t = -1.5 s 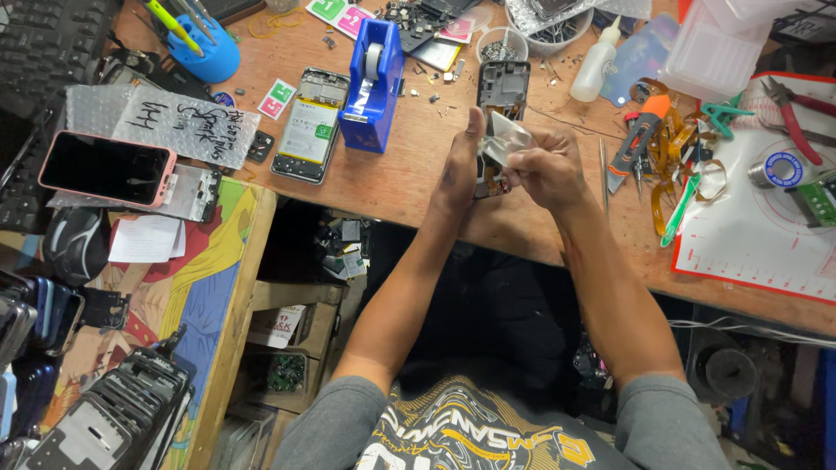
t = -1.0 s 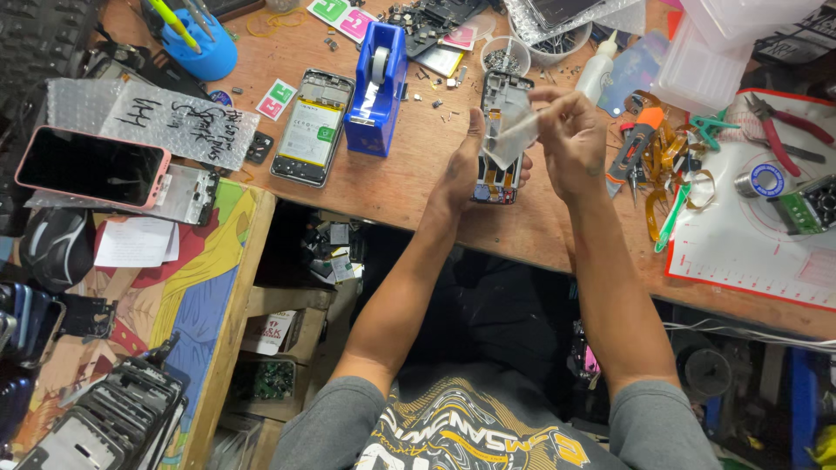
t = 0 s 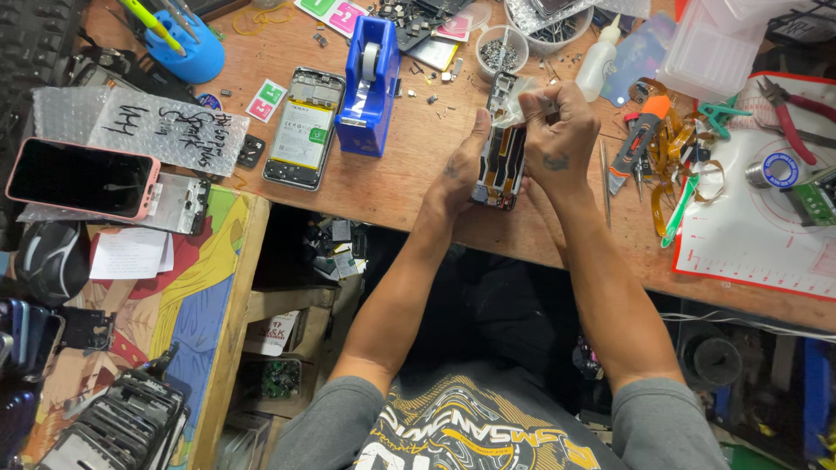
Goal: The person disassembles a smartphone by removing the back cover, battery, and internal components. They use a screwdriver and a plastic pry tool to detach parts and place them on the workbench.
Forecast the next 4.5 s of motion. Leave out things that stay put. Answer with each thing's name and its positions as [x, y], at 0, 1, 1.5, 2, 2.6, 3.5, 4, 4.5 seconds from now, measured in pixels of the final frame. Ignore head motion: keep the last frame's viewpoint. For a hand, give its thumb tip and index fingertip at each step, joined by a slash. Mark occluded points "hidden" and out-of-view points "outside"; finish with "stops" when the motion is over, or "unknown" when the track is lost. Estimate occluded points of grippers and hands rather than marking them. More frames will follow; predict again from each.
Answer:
opened smartphone frame: [504, 140] [491, 137] [484, 137] [484, 133] [484, 130] [478, 128] [462, 129] [465, 128]
clear plastic film: [513, 104] [658, 379] hidden hidden hidden hidden hidden hidden
black and orange flex cable: [515, 159] [507, 148] [501, 146] [501, 143] [501, 143] [494, 137] [481, 133] [485, 133]
left hand: [476, 113]/[524, 141] [455, 121]/[512, 127] [442, 121]/[505, 123] [458, 115]/[507, 120] [475, 117]/[508, 130] [471, 118]/[493, 130] [450, 114]/[483, 99] [453, 111]/[486, 112]
right hand: [523, 91]/[534, 103] [652, 353]/[656, 355] [608, 341]/[610, 327] [521, 124]/[523, 96] [511, 124]/[523, 123] [502, 163]/[504, 155] [504, 162]/[519, 152] [511, 158]/[508, 158]

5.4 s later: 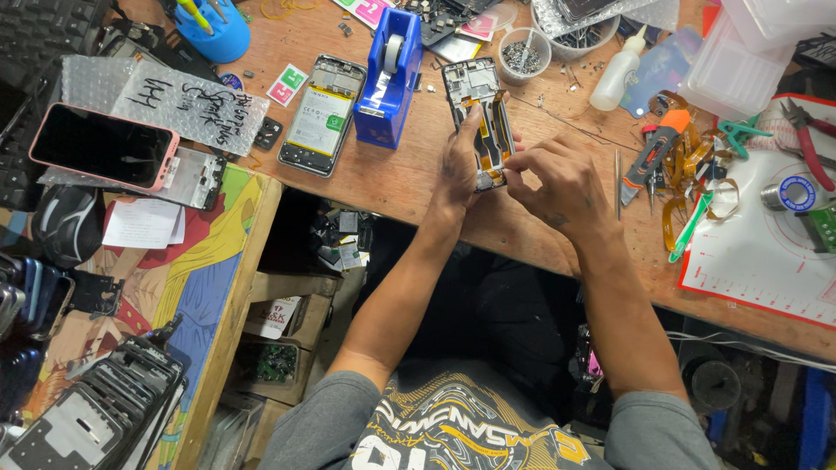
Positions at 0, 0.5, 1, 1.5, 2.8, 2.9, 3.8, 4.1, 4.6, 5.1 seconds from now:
opened smartphone frame: [479, 124] [485, 127] [506, 134] [497, 132] [497, 131] [498, 132] [497, 139] stops
black and orange flex cable: [502, 128] [506, 132] [526, 145] [519, 146] [551, 136] [552, 135] [587, 116] [584, 117] stops
left hand: [472, 106]/[504, 97] [481, 110]/[511, 101] [497, 119]/[529, 123] [494, 113]/[529, 121] [502, 124]/[525, 114] [503, 122]/[527, 113] [502, 116]/[481, 86] [530, 139]/[529, 131] [532, 141]/[533, 133] [523, 149]/[521, 148]
right hand: [512, 171]/[512, 166] [516, 170]/[520, 157] [523, 136]/[536, 101] [530, 141]/[532, 120] [529, 147]/[535, 138] [531, 141]/[537, 134] [569, 118]/[581, 113] [565, 119]/[574, 120] [558, 123]/[566, 125] [559, 129]/[562, 125]

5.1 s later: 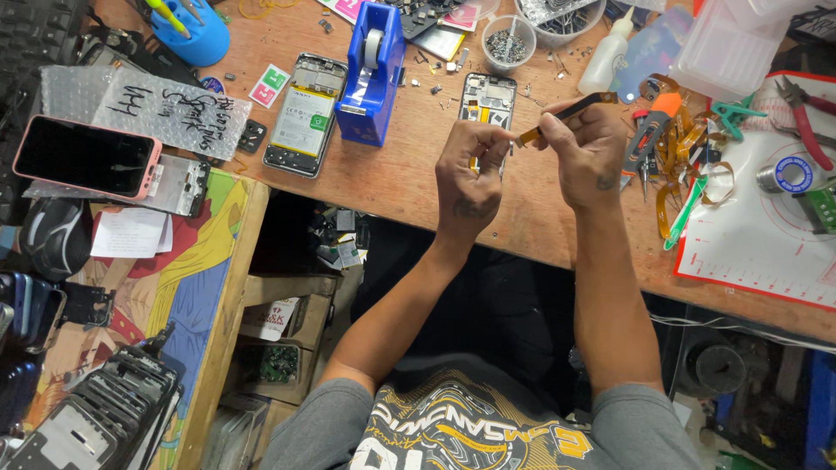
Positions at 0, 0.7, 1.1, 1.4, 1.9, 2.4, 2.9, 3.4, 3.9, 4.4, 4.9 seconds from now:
black and orange flex cable: [568, 111] [554, 108] [557, 109] [569, 104] [581, 103] [618, 113] [631, 159] [605, 185] stops
thin black adhesive strip: [530, 152] [529, 165] [542, 179] [550, 186] [567, 240] stops
left hand: [510, 142]/[509, 140] [521, 154]/[525, 150] [532, 172]/[538, 163] [540, 194]/[543, 181] [553, 188]/[543, 187] [560, 144]/[560, 140] [592, 177]/[587, 179] [628, 201]/[647, 182] [468, 176]/[467, 154] [489, 198]/[477, 179] [489, 200]/[477, 183]
right hand: [547, 120]/[550, 115] [533, 121]/[538, 122] [538, 118]/[547, 123] [549, 110]/[558, 114] [569, 111]/[576, 111] [600, 128]/[595, 110] [646, 129]/[657, 121] [754, 213]/[762, 214] [526, 177]/[528, 164] [617, 202]/[632, 191] [641, 184]/[655, 188]

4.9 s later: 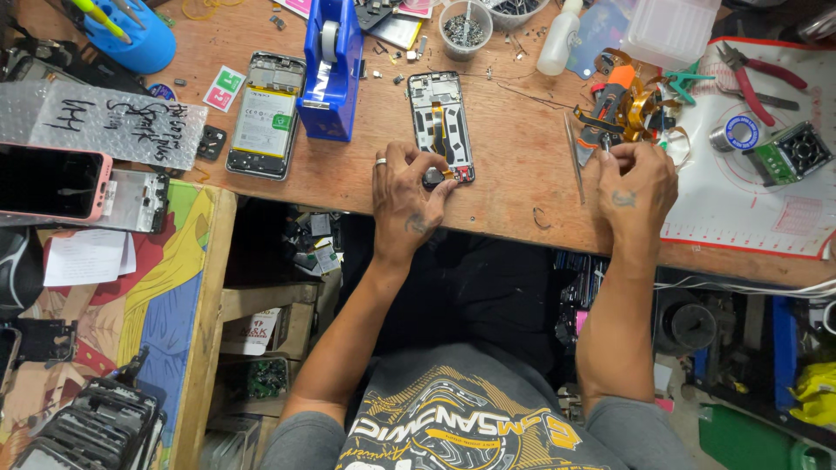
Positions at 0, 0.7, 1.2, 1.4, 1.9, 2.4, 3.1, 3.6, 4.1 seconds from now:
silver screwdriver with red cap: [606, 141] [616, 135] [688, 113] [600, 131] [579, 170] [507, 165] [483, 159] [439, 149] [433, 141]
left hand: [457, 186]/[443, 170] [450, 187]/[440, 169] [450, 184]/[438, 165] [439, 167]/[433, 160] [415, 141]/[414, 134] [415, 183]/[406, 161] [426, 191]/[411, 163] stops
right hand: [603, 157]/[616, 159] [631, 151]/[638, 151] [715, 142]/[714, 137] [645, 142]/[652, 152] [612, 179]/[619, 177] [496, 162]/[508, 156] [480, 170]/[484, 156] [424, 154]/[436, 113] [417, 147]/[429, 105]

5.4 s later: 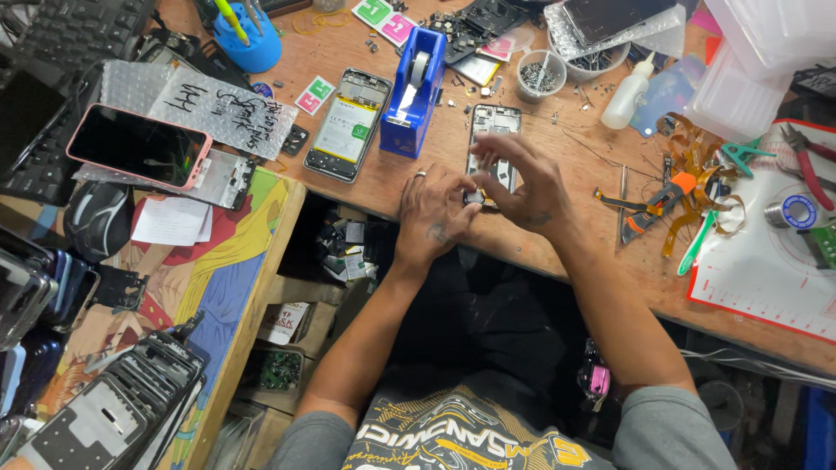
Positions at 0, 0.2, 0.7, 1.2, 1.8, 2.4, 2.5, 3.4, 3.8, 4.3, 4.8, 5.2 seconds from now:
silver screwdriver with red cap: [487, 162] [492, 160] [490, 163] [493, 167] [525, 149] [567, 135] [586, 131] [563, 151] [583, 153] stops
left hand: [480, 207]/[471, 187] [480, 207]/[473, 188] [478, 203]/[471, 186] [477, 203]/[469, 185] [481, 187]/[475, 183] [479, 163]/[464, 172] [481, 159]/[467, 168] [486, 198]/[481, 169] [482, 204]/[481, 172] [476, 199]/[474, 157] [464, 182]/[477, 170] [467, 183]/[476, 168]
right hand: [479, 177]/[480, 142] [489, 161]/[490, 132] [493, 164]/[494, 131] [479, 172]/[490, 139] [521, 146]/[543, 108] [572, 123]/[603, 92] [589, 116]/[624, 86] [548, 150]/[559, 123] [500, 210]/[511, 181] [478, 208]/[484, 174] [477, 205]/[481, 183] [480, 201]/[483, 185]

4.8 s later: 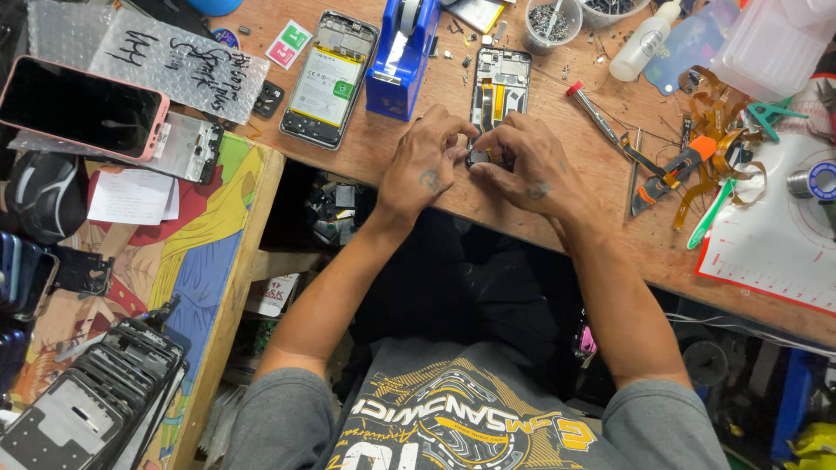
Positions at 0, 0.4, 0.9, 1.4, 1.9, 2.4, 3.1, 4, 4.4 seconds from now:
orange and grey utility knife: [675, 172] [675, 172] [675, 172] [675, 172] [675, 172] [672, 147] [795, 129] [584, 167] [573, 155]
left hand: [460, 148]/[475, 134] [463, 150]/[474, 132] [463, 148]/[474, 131] [464, 147]/[473, 136] [473, 158]/[476, 147] [486, 183]/[478, 152] [505, 156]/[477, 156] [498, 142]/[481, 150] [497, 146]/[480, 154]
right hand: [474, 174]/[479, 149] [477, 169]/[481, 151] [485, 159]/[489, 138] [479, 156]/[477, 146] [582, 119]/[574, 109] [649, 177]/[698, 154] [768, 137]/[757, 134] [540, 168]/[560, 152] [529, 162]/[544, 146]

